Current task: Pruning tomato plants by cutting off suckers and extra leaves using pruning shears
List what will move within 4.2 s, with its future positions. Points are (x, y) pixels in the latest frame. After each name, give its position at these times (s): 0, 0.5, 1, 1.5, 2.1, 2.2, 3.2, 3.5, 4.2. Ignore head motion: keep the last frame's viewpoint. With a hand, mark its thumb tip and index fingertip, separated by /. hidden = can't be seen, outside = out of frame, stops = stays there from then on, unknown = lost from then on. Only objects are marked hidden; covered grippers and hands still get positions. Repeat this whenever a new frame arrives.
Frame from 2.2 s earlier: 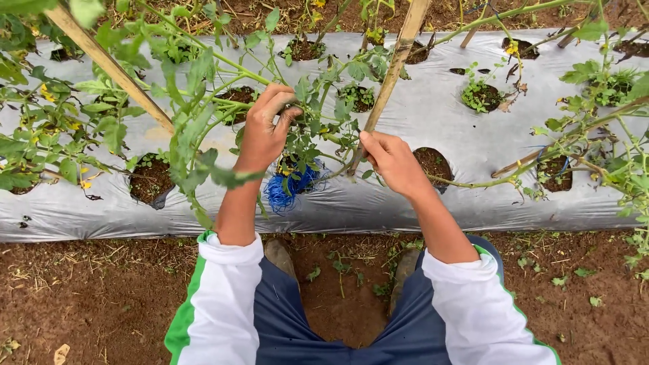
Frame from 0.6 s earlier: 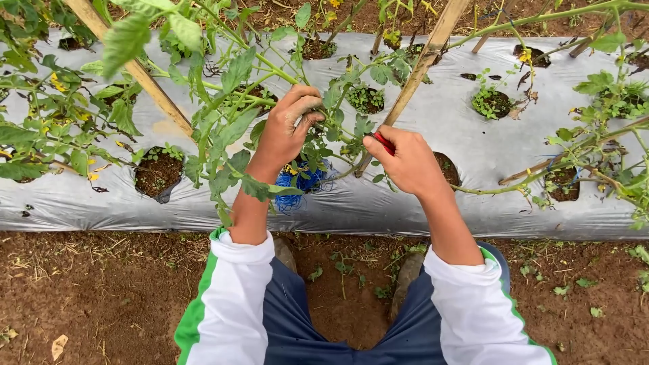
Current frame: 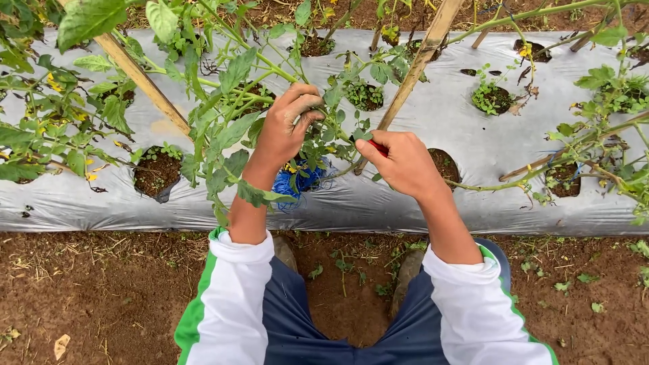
red-handled pruning shears: (376, 147) (361, 205) (369, 256) (402, 230) (380, 150) (380, 150) (382, 151) (377, 154) (358, 136)
left hand: (325, 114)/(323, 111) (318, 106)/(317, 103) (309, 98)/(313, 89) (314, 101)/(315, 96) (313, 96)/(317, 102) (314, 95)/(318, 102) (312, 101)/(317, 103) (317, 99)/(321, 99) (326, 109)/(327, 104)
right hand: (360, 140)/(380, 161) (342, 209)/(342, 208) (345, 244)/(350, 254) (381, 202)/(376, 225) (374, 127)/(375, 165) (373, 127)/(374, 164) (375, 132)/(384, 165) (366, 136)/(382, 170) (341, 129)/(363, 157)

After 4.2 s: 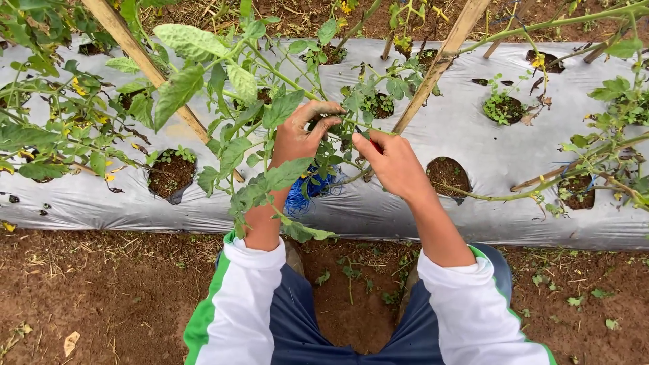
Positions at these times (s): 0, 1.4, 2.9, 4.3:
red-handled pruning shears: (369, 143) (383, 165) (371, 172) (359, 157)
leafy tomato plant: (309, 97) (303, 89) (287, 118) (292, 98)
left hand: (339, 116)/(340, 112) (319, 99)/(311, 95) (320, 125)/(306, 117) (310, 106)/(300, 123)
right hand: (353, 136)/(374, 164) (364, 176)/(387, 182) (362, 115)/(360, 143) (343, 165)/(345, 143)

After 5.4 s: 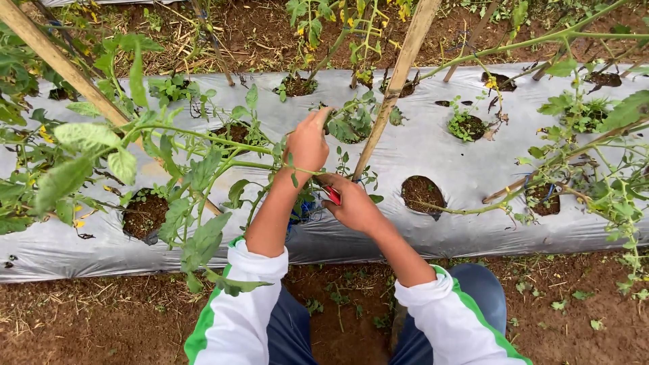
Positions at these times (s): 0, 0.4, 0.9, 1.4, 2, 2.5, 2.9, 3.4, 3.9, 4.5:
red-handled pruning shears: (333, 195) (366, 198) (397, 194) (435, 213) (415, 219) (403, 222) (394, 219) (391, 218) (389, 217) (377, 205)
leafy tomato plant: (276, 154) (263, 168) (260, 177) (277, 176) (278, 175) (284, 180) (284, 180) (281, 185) (274, 182) (275, 183)
left hand: (319, 133)/(333, 110) (312, 141)/(322, 131) (318, 163)/(323, 158) (338, 166)/(341, 162) (339, 175)/(343, 170) (345, 195)/(345, 188) (352, 194)/(353, 189) (346, 184)/(340, 174) (338, 177)/(341, 178) (345, 193)/(340, 177)
right hand: (322, 205)/(317, 182) (354, 209)/(354, 202) (382, 197)/(382, 196) (434, 194)/(422, 213) (412, 203)/(404, 220) (393, 214)/(388, 237) (382, 201)/(390, 235) (377, 203)/(391, 237) (394, 204)/(405, 236) (366, 187)/(378, 216)

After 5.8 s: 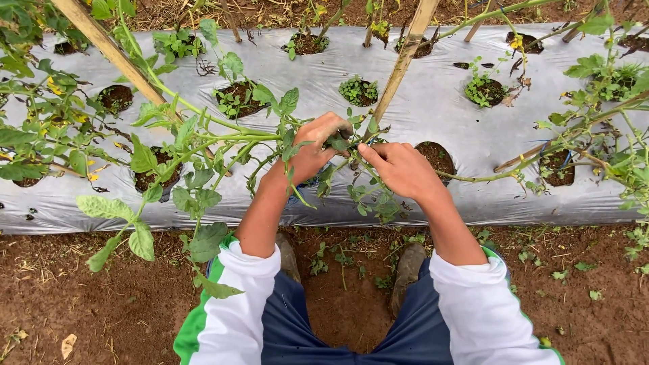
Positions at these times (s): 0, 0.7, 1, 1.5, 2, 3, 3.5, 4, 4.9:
red-handled pruning shears: (375, 159) (383, 168) (387, 180) (386, 182) (384, 181) (377, 179) (375, 175) (374, 173) (383, 166)
left hand: (352, 143)/(350, 132) (351, 148)/(351, 145) (351, 138)/(352, 144) (351, 139)/(349, 147) (354, 137)/(353, 138) (362, 145)/(358, 143) (359, 143)/(358, 142) (354, 138)/(355, 137) (336, 149)/(334, 147)
right hand: (363, 142)/(385, 177) (374, 146)/(390, 183) (374, 156)/(369, 173) (366, 156)/(368, 169) (366, 169)/(380, 191) (366, 154)/(374, 188) (358, 155)/(380, 187) (359, 157)/(385, 188) (358, 133)/(366, 160)

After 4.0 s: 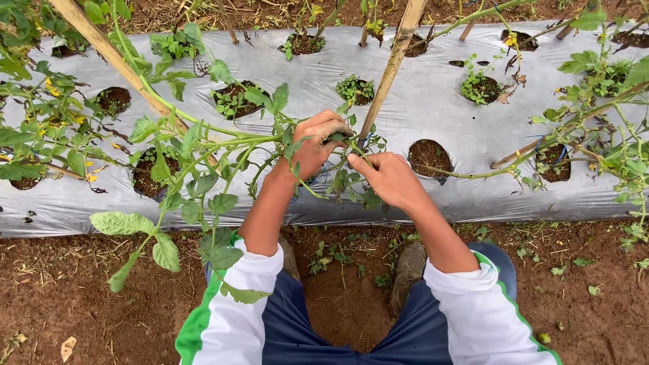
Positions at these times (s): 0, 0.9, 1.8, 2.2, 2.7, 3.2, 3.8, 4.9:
red-handled pruning shears: (369, 169) (378, 162) (358, 157) (367, 159) (415, 172) (452, 154) (401, 183) (406, 176)
left hand: (348, 135)/(349, 134) (331, 146)/(329, 144) (334, 157)/(334, 151) (332, 152)/(331, 148) (347, 143)/(355, 124) (352, 129)/(356, 122) (357, 136)/(363, 128) (326, 109)/(335, 110)
right hand: (354, 154)/(380, 184) (352, 129)/(361, 157) (341, 132)/(359, 162) (352, 132)/(363, 165) (406, 137)/(392, 142) (454, 138)/(455, 137) (391, 150)/(386, 189) (398, 156)/(403, 186)

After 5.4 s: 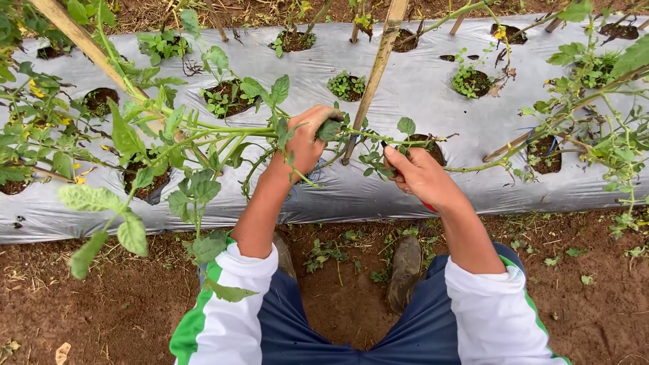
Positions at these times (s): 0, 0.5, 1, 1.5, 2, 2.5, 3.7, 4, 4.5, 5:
red-handled pruning shears: (404, 174) (381, 183) (366, 149) (362, 145) (361, 145) (360, 149) (370, 146) (365, 148) (364, 146) (362, 142)
left hand: (332, 119)/(345, 117) (335, 116)/(340, 110) (342, 115)/(335, 118) (347, 118)/(341, 121) (337, 114)/(340, 120) stops
right hand: (391, 150)/(400, 178) (366, 177)/(365, 190) (362, 153)/(366, 153) (360, 149)/(363, 148) (359, 150)/(363, 148) (356, 155)/(362, 156) (366, 150)/(371, 159) (362, 153)/(366, 158) (361, 151)/(366, 157) (358, 147)/(362, 154)

